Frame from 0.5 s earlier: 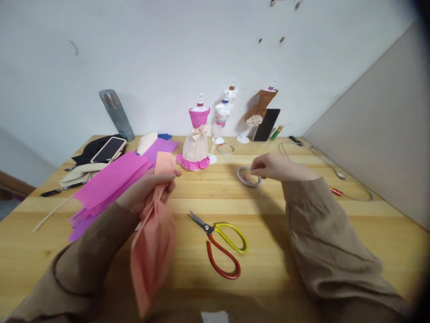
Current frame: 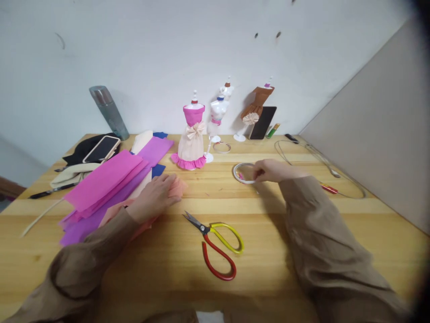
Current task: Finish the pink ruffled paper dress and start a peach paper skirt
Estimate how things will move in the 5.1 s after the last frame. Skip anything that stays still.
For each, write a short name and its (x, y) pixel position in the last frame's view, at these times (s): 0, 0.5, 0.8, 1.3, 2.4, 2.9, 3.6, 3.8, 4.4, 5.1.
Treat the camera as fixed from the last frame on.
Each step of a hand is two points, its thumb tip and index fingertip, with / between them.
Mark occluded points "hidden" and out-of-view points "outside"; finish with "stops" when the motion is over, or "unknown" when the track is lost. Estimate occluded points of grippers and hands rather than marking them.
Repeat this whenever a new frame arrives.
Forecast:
peach crepe paper sheet: (157, 229) (165, 227) (168, 226) (176, 226) stops
white tape roll: (245, 173) (247, 178) (247, 170) (216, 186) (189, 171) (197, 171) (199, 182) (197, 180) (193, 176) (199, 182)
small magenta paper scrap: (242, 177) (235, 180) (228, 183) (210, 192) (188, 165) (199, 183) (196, 190) (200, 190) (198, 189) (195, 187)
thin pale pink paper strip: hidden hidden hidden hidden hidden hidden hidden (202, 174) (191, 170) (201, 177)
right hand: (256, 181)/(256, 180) (251, 185)/(253, 182) (252, 181)/(258, 180) (230, 190)/(234, 190) (224, 183)/(226, 192) (200, 182)/(203, 189) (196, 186)/(205, 193) (199, 185)/(207, 193) (196, 195)/(198, 203) (198, 193)/(201, 199)

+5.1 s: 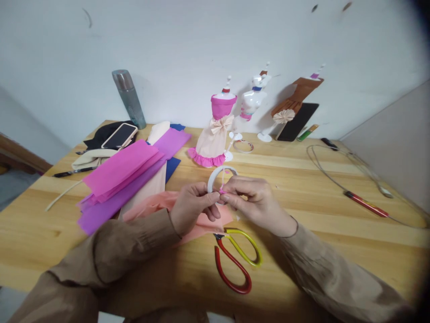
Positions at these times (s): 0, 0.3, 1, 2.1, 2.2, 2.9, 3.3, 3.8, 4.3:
white tape roll: (223, 184) (222, 176) (220, 174) (218, 176) stops
small magenta paper scrap: (222, 191) (240, 190) (248, 190) hidden hidden hidden hidden hidden hidden
thin pale pink paper strip: (223, 178) (216, 172) (214, 169) stops
left hand: (226, 193)/(220, 202) (219, 184)/(216, 192) (218, 179)/(214, 186) stops
right hand: (220, 195)/(221, 202) (236, 193)/(240, 204) (248, 192)/(253, 197) (241, 190)/(245, 196) (241, 189)/(243, 193) (227, 194)/(228, 200) (235, 197)/(232, 202) (229, 198)/(228, 200) (257, 188)/(256, 192)

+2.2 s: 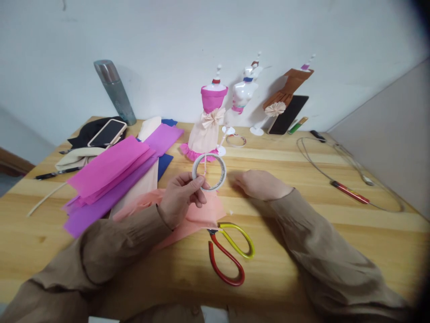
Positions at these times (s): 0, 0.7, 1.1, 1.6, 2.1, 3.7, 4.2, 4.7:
white tape roll: (209, 171) (209, 172) (209, 171) (209, 171) (208, 172) (207, 169) (211, 171) (218, 179)
thin pale pink paper strip: (205, 166) (206, 167) (205, 166) (205, 166) (204, 166) (203, 164) (207, 166) (213, 172)
right hand: (234, 184)/(237, 188) (220, 189)/(221, 195) (228, 192)/(225, 197) (222, 193)/(221, 195) (250, 182)/(248, 186) (259, 177)/(254, 180) (242, 174)/(238, 177) (232, 168)/(231, 149)

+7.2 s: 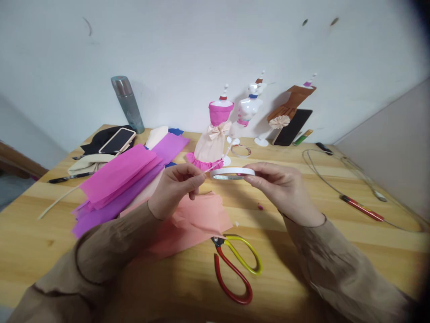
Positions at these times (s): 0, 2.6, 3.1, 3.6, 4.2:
white tape roll: (232, 173) (231, 190) (231, 190) (231, 187) (226, 192)
thin pale pink paper strip: (210, 170) (202, 211) (189, 198) (178, 187) hidden
left hand: (208, 177)/(202, 183) (233, 222)/(231, 225) unknown
right hand: (243, 176)/(238, 172) (211, 226)/(199, 231) (231, 206)/(220, 199) (239, 196)/(240, 199) (242, 191)/(235, 192)

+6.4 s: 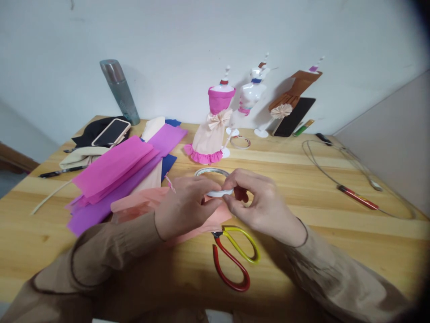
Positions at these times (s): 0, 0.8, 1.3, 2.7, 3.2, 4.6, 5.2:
thin pale pink paper strip: (170, 184) (171, 180) (172, 183) (167, 184) (165, 179) (167, 179) (166, 192)
left hand: (218, 196)/(223, 197) (212, 199)/(213, 202) (207, 198)/(209, 204) (209, 190)/(211, 196) (207, 187)/(207, 192) (210, 189)/(215, 194) (213, 184)/(216, 192)
right hand: (228, 194)/(226, 197) (227, 194)/(213, 196) (225, 197)/(218, 199) (231, 190)/(221, 181) (238, 179)/(234, 180) (226, 192)/(222, 192) (218, 188)/(223, 192)

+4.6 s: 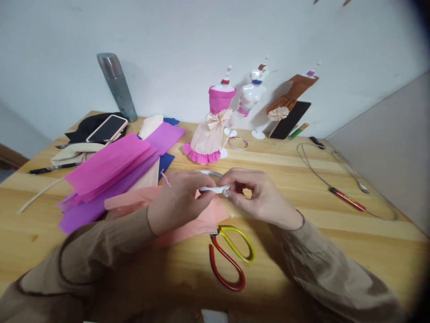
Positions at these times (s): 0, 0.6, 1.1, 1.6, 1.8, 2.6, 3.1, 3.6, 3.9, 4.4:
white tape roll: (212, 182) (213, 177) (217, 175) (216, 176) (218, 173) (220, 171) (218, 177) (215, 177) (216, 169) (211, 168)
thin pale pink paper strip: (165, 179) (164, 191) (165, 186) (164, 181) (165, 181) (164, 180) (166, 187) (170, 187) (172, 188) (175, 188)
left hand: (208, 189)/(213, 194) (211, 184)/(214, 192) (208, 183)/(212, 191) (207, 185)/(208, 195) (207, 186)/(209, 194) (205, 184)/(206, 195) (202, 181)/(206, 192) (210, 185)/(208, 187) stops
right hand: (225, 192)/(220, 192) (217, 188)/(221, 192) (217, 188)/(220, 195) (218, 188)/(221, 194) (220, 187)/(222, 192) (220, 187)/(219, 192) (224, 185)/(219, 186) (225, 185)/(225, 188) (224, 188)/(217, 193) (225, 192)/(220, 199)

